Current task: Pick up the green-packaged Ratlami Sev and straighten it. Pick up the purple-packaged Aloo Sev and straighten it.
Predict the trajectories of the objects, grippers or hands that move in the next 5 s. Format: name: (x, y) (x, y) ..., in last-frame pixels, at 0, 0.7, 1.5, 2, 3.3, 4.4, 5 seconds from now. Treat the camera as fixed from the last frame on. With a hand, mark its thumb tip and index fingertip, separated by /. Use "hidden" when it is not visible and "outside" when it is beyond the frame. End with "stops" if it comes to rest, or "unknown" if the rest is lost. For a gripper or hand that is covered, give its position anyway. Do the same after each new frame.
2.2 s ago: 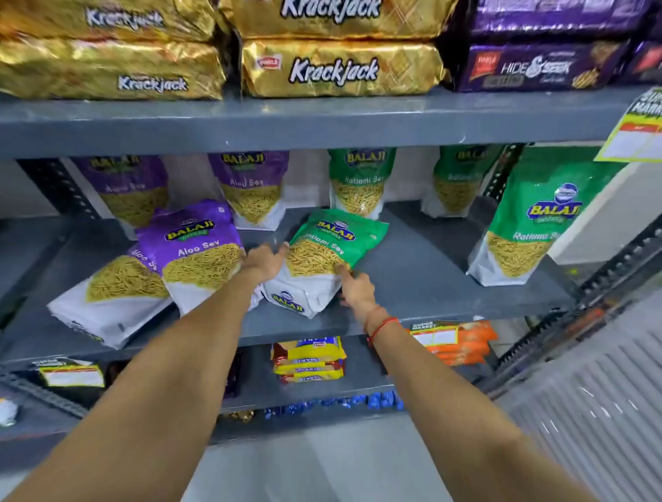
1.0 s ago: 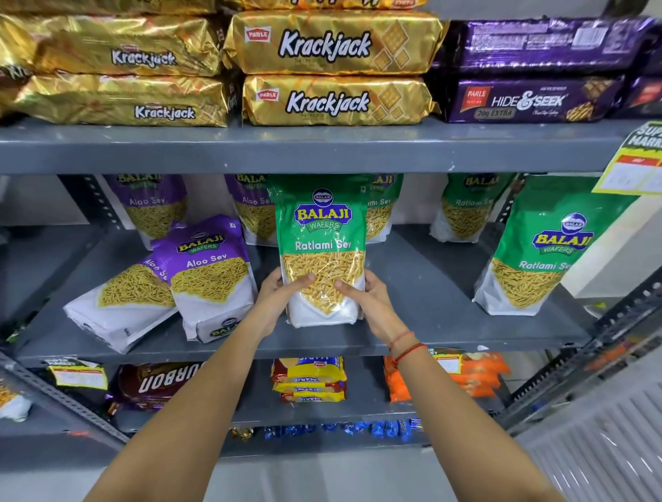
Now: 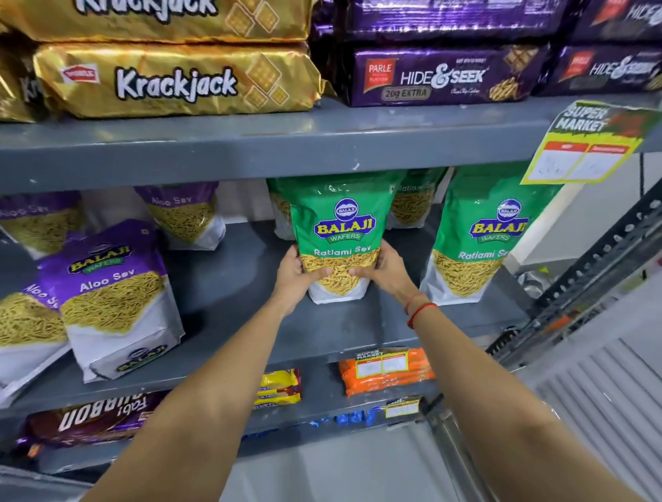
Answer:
purple Balaji Aloo Sev pouch: (112, 296) (105, 300) (92, 274) (166, 261) (180, 267) stops
purple Balaji Aloo Sev pouch: (26, 329) (26, 329) (26, 329) (26, 329) (19, 319) outside outside
left hand: (330, 276)/(315, 251) (84, 315)/(65, 312) (109, 353)/(105, 326) (170, 336)/(154, 296) outside outside (34, 362)/(30, 324)
right hand: (348, 274)/(357, 245) (211, 296)/(223, 288) (133, 342)/(156, 299) (186, 330)/(208, 284) outside/(30, 352) outside/(37, 296) (49, 286)/(60, 268)

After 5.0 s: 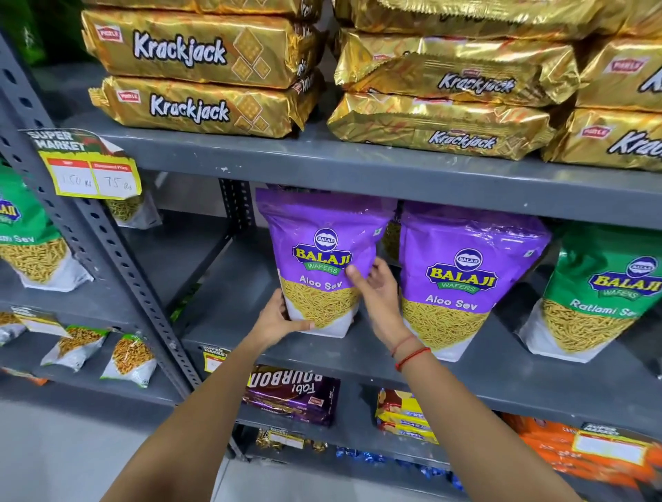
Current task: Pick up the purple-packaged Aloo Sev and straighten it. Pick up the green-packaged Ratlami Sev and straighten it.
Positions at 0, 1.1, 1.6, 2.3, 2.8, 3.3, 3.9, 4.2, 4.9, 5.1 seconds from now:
green Balaji Ratlami Sev pouch: (601, 296) (601, 296) (601, 296) (601, 296) (601, 296) (601, 296) (601, 296) (601, 296) (580, 296) (581, 297)
purple Balaji Aloo Sev pouch: (458, 285) (458, 285) (458, 285) (458, 285) (458, 285) (438, 284) (424, 283) stops
purple Balaji Aloo Sev pouch: (322, 264) (283, 259) (267, 258) (264, 259) stops
left hand: (319, 329)/(298, 296) (273, 322)/(264, 301) (260, 320)/(255, 298) (257, 322)/(247, 298) (386, 342)/(370, 312) (401, 344)/(394, 320) (393, 343)/(383, 320) (394, 343)/(373, 327) (558, 358)/(518, 313) (573, 358)/(532, 321)
right hand: (347, 273)/(355, 260) (293, 323)/(309, 303) (282, 325)/(299, 306) (282, 329)/(304, 304) (444, 338)/(478, 335) (421, 343)/(443, 323) (416, 343)/(434, 324) (449, 343)/(463, 328) (586, 350)/(616, 335) (579, 344)/(585, 323)

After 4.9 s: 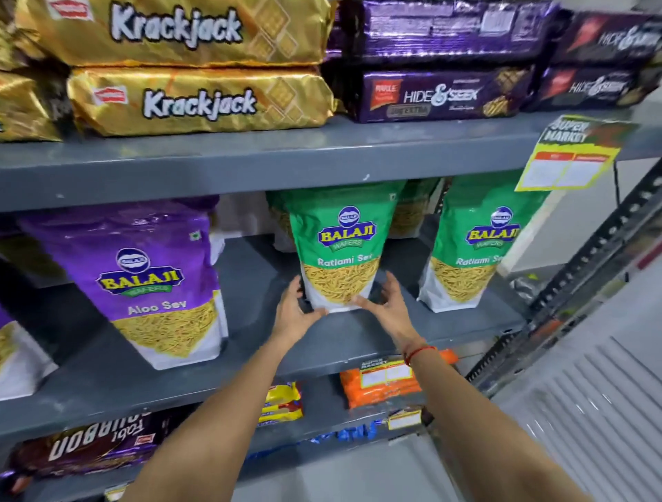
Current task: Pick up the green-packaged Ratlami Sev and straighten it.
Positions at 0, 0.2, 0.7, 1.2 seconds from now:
green Balaji Ratlami Sev pouch: (342, 250) (341, 251) (339, 266) (338, 263)
left hand: (331, 314)/(304, 281) (338, 310)/(316, 284) (333, 328)/(315, 301) (327, 334)/(309, 306)
right hand: (353, 298)/(382, 275) (345, 295)/(357, 272) (350, 313)/(360, 292) (348, 315)/(360, 299)

